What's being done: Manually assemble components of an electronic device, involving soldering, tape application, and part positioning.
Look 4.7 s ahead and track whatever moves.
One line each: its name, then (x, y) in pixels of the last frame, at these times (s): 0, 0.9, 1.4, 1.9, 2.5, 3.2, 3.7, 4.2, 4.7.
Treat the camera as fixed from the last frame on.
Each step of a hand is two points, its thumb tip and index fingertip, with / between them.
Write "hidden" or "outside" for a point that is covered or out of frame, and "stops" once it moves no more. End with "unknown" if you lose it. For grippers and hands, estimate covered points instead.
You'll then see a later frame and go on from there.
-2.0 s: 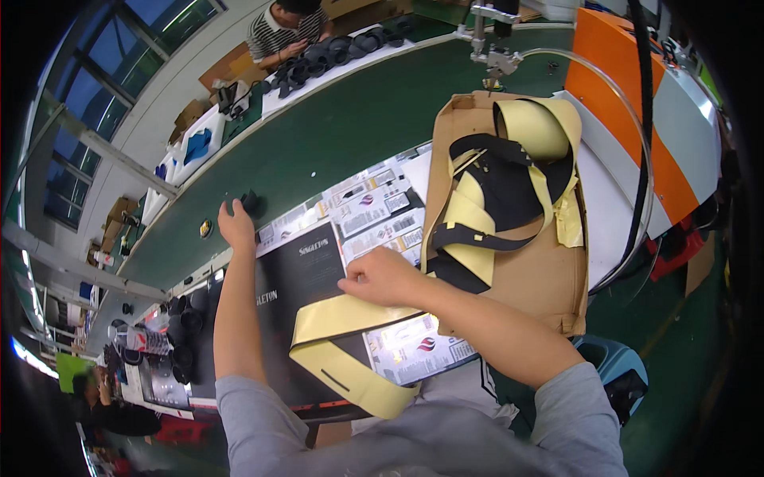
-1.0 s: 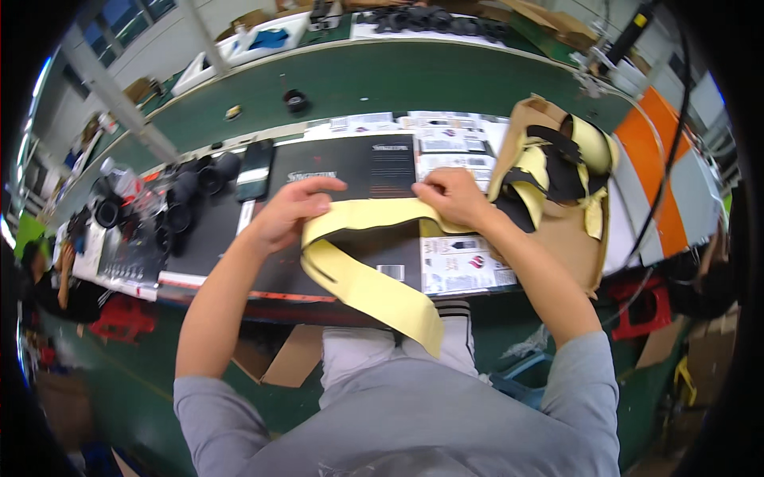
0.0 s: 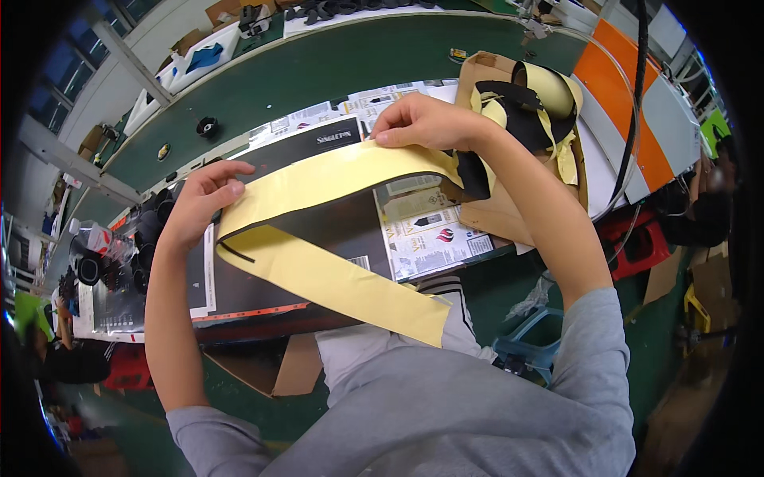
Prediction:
yellow-backed black foam tape strip: (313, 181) (309, 186) (312, 192) (338, 194) (373, 165) (404, 9) outside (325, 86) (331, 183)
left hand: (241, 189)/(251, 178) (267, 243)/(260, 190) (262, 241)/(263, 201) (272, 264)/(267, 209) (330, 169)/(374, 129) (283, 12)/outside (481, 150)/(480, 140) (436, 127)/(428, 125) (412, 264)/(423, 251)
right hand: (377, 142)/(377, 146) (381, 159)/(381, 154) (382, 163)/(384, 162) (384, 180)/(375, 168) (372, 180)/(366, 175) (440, 39)/(421, 33) outside (329, 64)/(326, 63) (345, 174)/(338, 170)

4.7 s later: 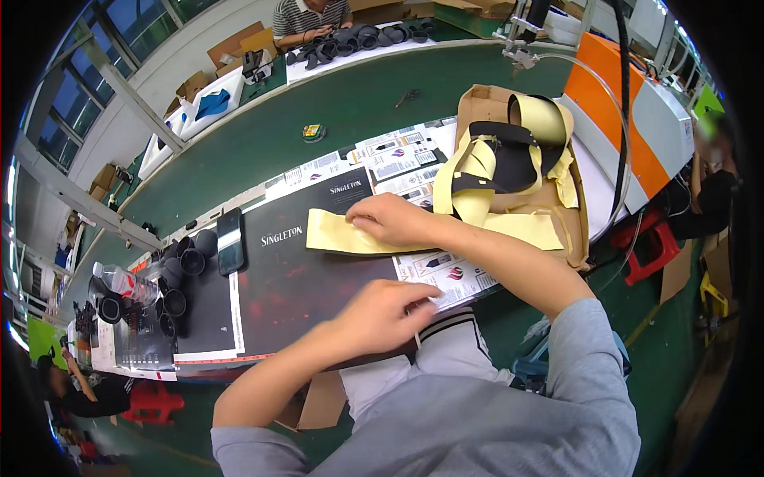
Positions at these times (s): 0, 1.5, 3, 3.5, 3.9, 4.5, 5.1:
yellow-backed black foam tape strip: (346, 234) (366, 242) stops
small round speaker with wires: (413, 94) (413, 94) (333, 114) (354, 211) (352, 212) (355, 209) (379, 211)
left hand: (426, 304)/(435, 291) (362, 247)/(358, 245) (334, 113)/(331, 111) (347, 206)/(363, 203) (343, 206)/(363, 204) (346, 205)/(365, 202) (367, 210)/(379, 212)
right hand: (358, 223)/(351, 219) (396, 238)/(374, 227) (388, 210)/(385, 199) (399, 204)/(394, 197) (366, 201)/(366, 201) (365, 215)/(363, 210) (374, 220)/(363, 204)

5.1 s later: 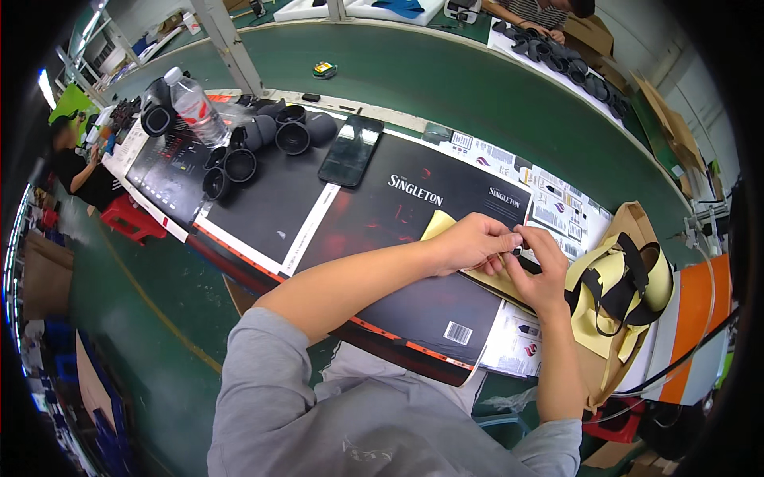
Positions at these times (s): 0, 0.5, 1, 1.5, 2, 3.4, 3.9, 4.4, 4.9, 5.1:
black plastic cup housing: (216, 182) (216, 182) (196, 195) (516, 229) (495, 231) (536, 235) (536, 233) (516, 237) (537, 228) (556, 234)
small round speaker with wires: (517, 244) (525, 248) (565, 237) (580, 224) (547, 226) hidden (549, 227) (556, 229) (563, 231) (566, 232)
left hand: (516, 240)/(518, 247) (319, 155)/(323, 145) (190, 186)/(185, 183) (490, 186)/(520, 199) (478, 197)/(506, 221) (505, 212)/(504, 226) (501, 240)/(509, 227) (499, 250)/(497, 242) (497, 237)/(511, 226) (502, 231)/(508, 202)
right hand: (513, 252)/(518, 233) (510, 245)/(517, 234) (510, 220)/(510, 220) (525, 222)/(527, 210) (508, 253)/(524, 235) (511, 232)/(513, 218) (539, 222)/(511, 210) (521, 226)/(495, 221) (529, 226)/(506, 215) (543, 224)/(517, 209)

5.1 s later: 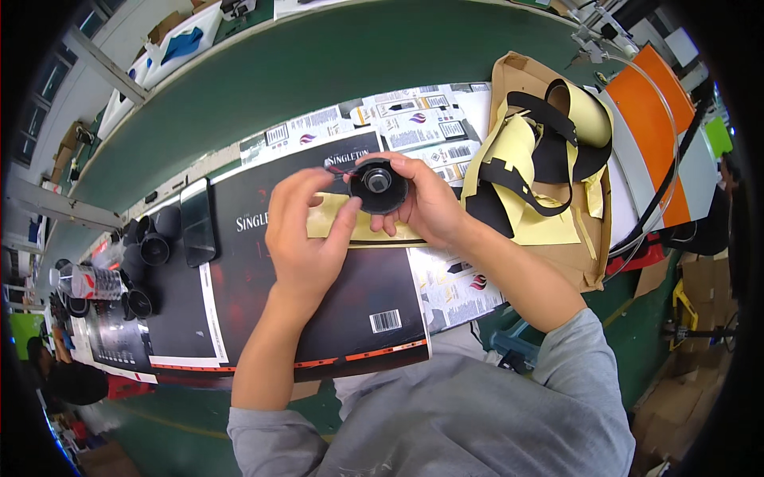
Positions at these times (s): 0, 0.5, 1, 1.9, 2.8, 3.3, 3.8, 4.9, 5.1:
black plastic cup housing: (378, 186) (333, 191) (254, 122) (104, 167) stops
black plastic cup housing: hidden hidden hidden hidden (252, 227) (342, 227) (340, 223) (328, 196) (322, 182)
small round speaker with wires: (378, 181) (336, 185) (254, 121) (102, 168) stops
left hand: (350, 204)/(331, 175) (322, 179)/(320, 164) (243, 117)/(246, 111) (158, 157)/(161, 144) (253, 221)/(270, 197) (346, 217)/(355, 208) (344, 213)/(352, 203) (330, 200)/(333, 173) (324, 190)/(321, 161)
right hand: (394, 160)/(358, 165) (366, 186)/(351, 170) (345, 202)/(344, 208) (352, 208)/(351, 211) (405, 138)/(386, 155) (404, 193)/(389, 186) (408, 204)/(394, 199) (385, 180)/(377, 145) (385, 177)/(382, 138)

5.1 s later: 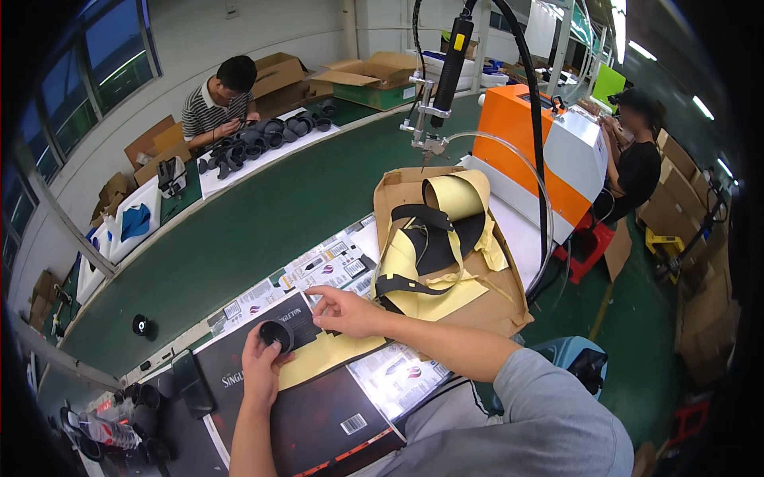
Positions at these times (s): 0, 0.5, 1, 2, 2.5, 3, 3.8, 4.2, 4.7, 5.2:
black plastic cup housing: (275, 339) (264, 347) (262, 343) (263, 338) (270, 345) (266, 349) (277, 339) (277, 338) (275, 337) (284, 354)
small round speaker with wires: hidden hidden hidden (376, 171) (340, 196) (305, 223) (300, 311) (297, 312) (298, 313) (297, 339)
left hand: (277, 344)/(269, 323) (267, 340)/(262, 327) (268, 340)/(261, 325) (241, 335)/(253, 318) (246, 340)/(262, 326) (244, 339)/(264, 325) (254, 330)/(273, 317) (254, 328)/(274, 316) (251, 326)/(274, 317) (266, 340)/(289, 323)
right hand: (317, 322)/(306, 293) (318, 326)/(308, 298) (321, 326)/(311, 299) (320, 227)/(317, 192) (379, 171)/(383, 157) (300, 220)/(293, 194) (313, 307)/(317, 300) (303, 301)/(312, 290) (316, 315)/(311, 306) (310, 344)/(302, 334)

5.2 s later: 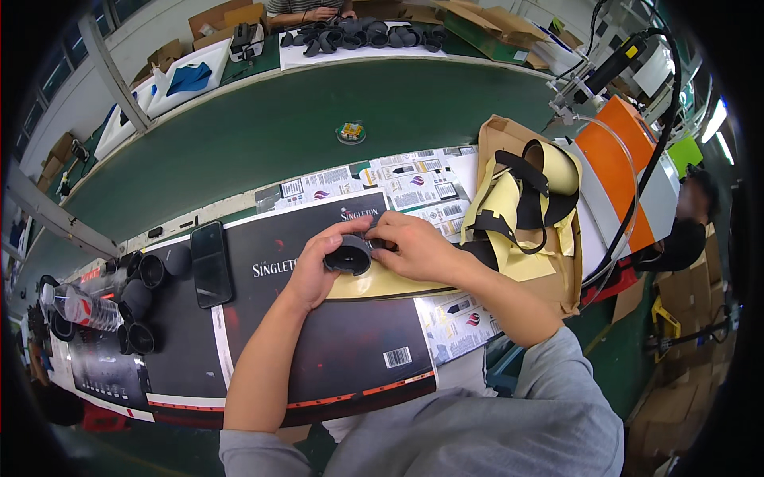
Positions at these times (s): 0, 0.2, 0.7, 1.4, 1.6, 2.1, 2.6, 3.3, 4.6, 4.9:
black plastic cup housing: (347, 255) (336, 246) (323, 227) (340, 238) (342, 237) (348, 236) (354, 235) (358, 229) (372, 222) (366, 227)
small round speaker with wires: (378, 242) (375, 241) (380, 217) (363, 236) (365, 235) (369, 234) (369, 232) hidden (378, 224) (375, 225)
left hand: (334, 233)/(363, 222) (316, 222)/(349, 216) (297, 216)/(333, 208) (317, 223)/(346, 214) (319, 223)/(348, 214) (326, 222)/(351, 213) (323, 216)/(349, 206) (350, 241)/(351, 226) (330, 232)/(329, 224) (354, 243)/(349, 228)
right hand: (377, 253)/(370, 239) (381, 251)/(376, 237) (381, 232)/(380, 211) (359, 251)/(356, 236) (355, 249)/(356, 236) (352, 244)/(357, 233) (355, 236)/(352, 217) (361, 238)/(353, 217) (393, 203)/(360, 208) (384, 208)/(361, 203)

